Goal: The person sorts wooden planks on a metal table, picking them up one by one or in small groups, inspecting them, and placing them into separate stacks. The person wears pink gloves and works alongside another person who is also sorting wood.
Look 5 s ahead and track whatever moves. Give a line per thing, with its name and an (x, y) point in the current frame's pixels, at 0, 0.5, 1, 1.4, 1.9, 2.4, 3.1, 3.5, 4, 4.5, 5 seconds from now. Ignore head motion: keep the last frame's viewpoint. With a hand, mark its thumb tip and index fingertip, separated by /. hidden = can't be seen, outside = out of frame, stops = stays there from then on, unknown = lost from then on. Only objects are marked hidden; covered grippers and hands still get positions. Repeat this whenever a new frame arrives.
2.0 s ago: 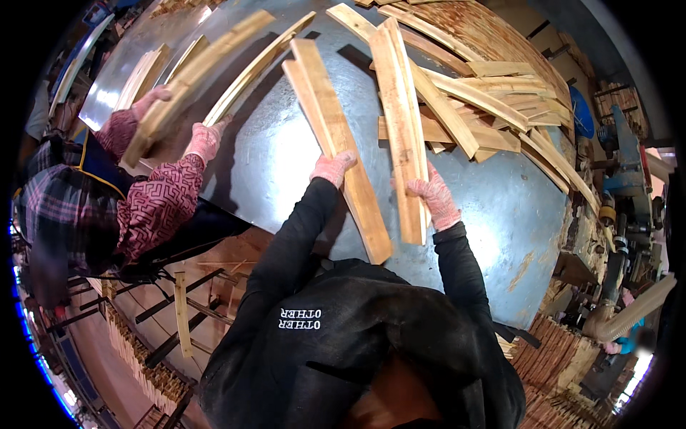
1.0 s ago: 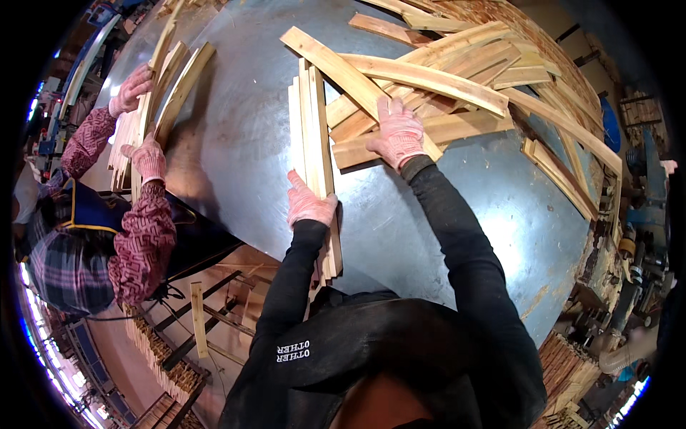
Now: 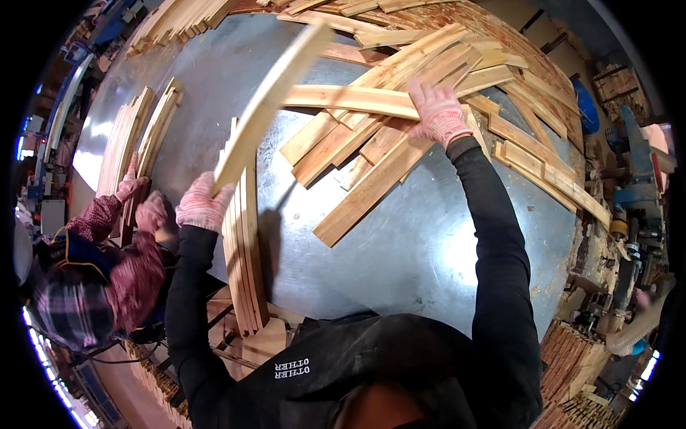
pale wooden plank: (263, 107) (208, 149) (206, 164) (206, 164) (206, 164) (206, 164) (206, 164) (206, 164) hidden hidden hidden
pale wooden plank: (359, 100) (466, 132) (449, 138) (447, 212) (447, 212) (447, 212) (447, 212) hidden hidden hidden hidden
tan wooden plank: (381, 182) (381, 182) (382, 181) (473, 151) hidden hidden hidden hidden hidden hidden hidden
pair of knotty planks: (359, 91) (359, 91) (390, 82) (376, 158) (304, 190) (291, 195) stops
yellowish wooden plank: hidden hidden hidden (403, 209) (374, 199) (277, 181) (454, 140) hidden hidden hidden hidden
reddish wooden plank: hidden hidden hidden hidden (397, 172) (397, 172) (386, 169) (446, 122) (466, 174) (497, 212) (347, 191)
bunch of tan planks: hidden hidden hidden hidden (372, 134) (372, 134) (372, 134) (381, 114) (407, 99) (300, 148) (305, 158)
left hand: (235, 189)/(221, 182) (208, 170)/(196, 164) (372, 138)/(348, 95) (364, 221)/(375, 200) (314, 259)/(309, 243) (277, 222)/(246, 178) (251, 209)/(233, 193) (346, 193)/(335, 156) (384, 182)/(366, 139) (299, 234)/(320, 210) (306, 227)/(306, 199)
right hand: (416, 126)/(414, 80) (441, 192)/(447, 185) (413, 156)/(426, 146) (465, 187)/(491, 174) (384, 242)/(397, 223) (406, 217)/(385, 194) (371, 170)/(414, 142) (427, 165)/(469, 144) (462, 189)/(483, 171) (481, 239)/(478, 214) (334, 173)/(335, 178)

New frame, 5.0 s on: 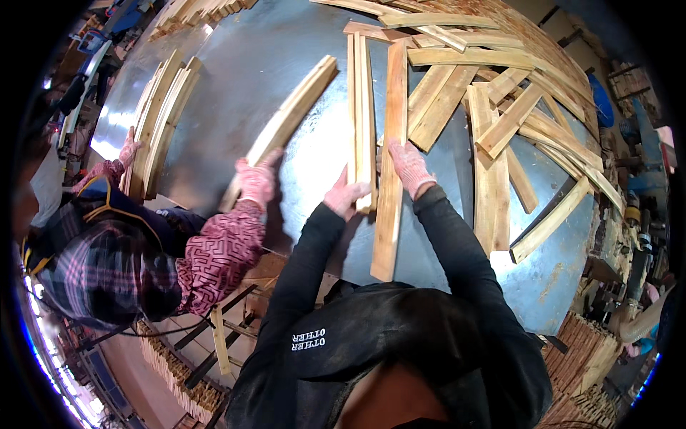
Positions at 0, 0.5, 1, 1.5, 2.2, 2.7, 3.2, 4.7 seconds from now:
bunch of tan planks: (361, 123) (336, 155) (293, 170) (293, 170) (293, 170) (293, 170) (293, 170) hidden
small bunch of pale planks: (511, 120) (515, 125) (474, 162) (449, 140) (512, 170) (427, 182) hidden hidden
bunch of wooden planks: (437, 105) (437, 105) (437, 105) (376, 72) (430, 214) (415, 200) (385, 181) (373, 191)
pair of pale planks: hidden hidden hidden hidden hidden (533, 134) (462, 91) (489, 169)
left hand: (364, 189)/(360, 164) (333, 230)/(304, 203) (397, 153)/(376, 114) (340, 114)/(324, 94) (396, 236)/(407, 226) (394, 257)/(380, 216) (362, 271)/(326, 238) (472, 214)/(459, 188)
right hand: (387, 141)/(384, 147) (471, 130)/(513, 129) (461, 227)/(489, 203) (475, 208)/(494, 182) (498, 207)/(489, 198) (381, 250)/(392, 223) (470, 118)/(486, 91) (539, 150)/(529, 154)

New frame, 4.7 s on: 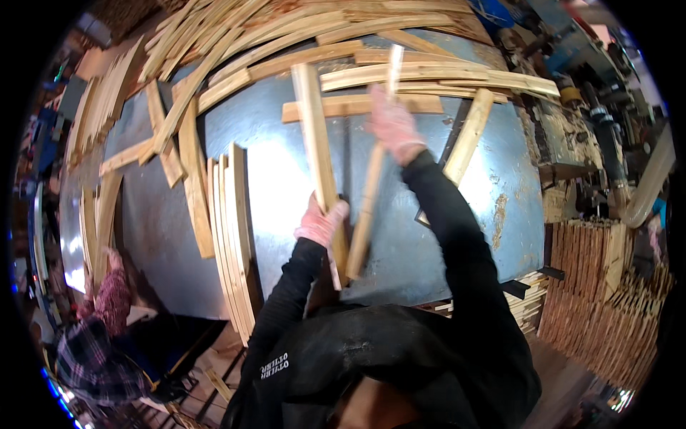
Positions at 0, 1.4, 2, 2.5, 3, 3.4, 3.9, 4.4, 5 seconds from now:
pair of pale planks: (319, 161) (253, 229) hidden hidden hidden hidden hidden hidden hidden
pale wooden plank: (376, 166) (392, 80) (254, 210) stops
knotty pale plank: (413, 73) (382, 123) (366, 122) (337, 109) (205, 48) hidden hidden hidden hidden
reddish wooden plank: (359, 106) (359, 106) (359, 106) (359, 106) (344, 112) (342, 142) (299, 160) (328, 112) (326, 154)
pair of pale planks: hidden (414, 82) (414, 82) (414, 82) (414, 82) (414, 82) (401, 81) (357, 134) (335, 151)
left hand: (341, 209)/(319, 191) (298, 228)/(284, 210) (262, 269)/(236, 260) (372, 207)/(373, 204) (198, 82)/(199, 88) (338, 161)/(349, 159) (316, 204)/(311, 193) (331, 183)/(310, 172) (324, 232)/(302, 206)
right hand: (365, 104)/(366, 114) (389, 88)/(363, 103) (390, 153)/(372, 166) (363, 187)/(361, 185) (353, 120)/(352, 91) (346, 129)/(348, 110) (382, 94)/(384, 66) (375, 67)/(362, 70) (463, 73)/(485, 86)

